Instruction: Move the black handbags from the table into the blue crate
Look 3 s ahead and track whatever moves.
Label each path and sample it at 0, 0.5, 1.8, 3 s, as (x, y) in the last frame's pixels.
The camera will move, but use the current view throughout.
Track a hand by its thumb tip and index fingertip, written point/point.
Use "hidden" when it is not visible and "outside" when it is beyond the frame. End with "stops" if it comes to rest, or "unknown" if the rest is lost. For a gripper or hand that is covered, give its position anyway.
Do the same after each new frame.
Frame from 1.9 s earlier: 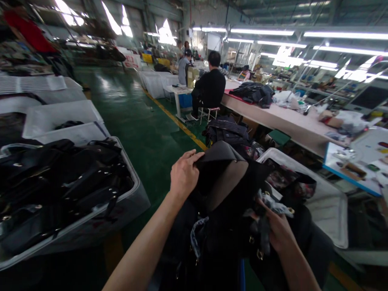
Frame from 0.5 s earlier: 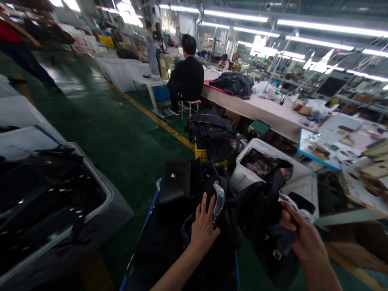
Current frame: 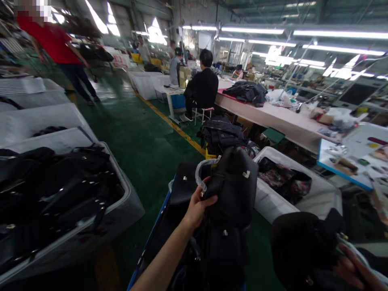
black handbag with wrapped handle: (232, 190) (218, 183) (211, 189) (211, 189)
black handbag with wrapped handle: (274, 236) (269, 228) outside (214, 266)
left hand: (216, 198)/(209, 180) (208, 194)/(205, 197) unknown

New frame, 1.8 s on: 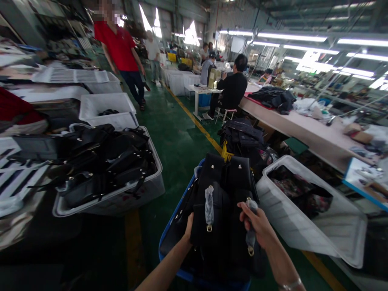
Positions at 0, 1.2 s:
black handbag with wrapped handle: (246, 230) (240, 222)
right hand: (246, 203)/(241, 206) (237, 204)/(236, 204)

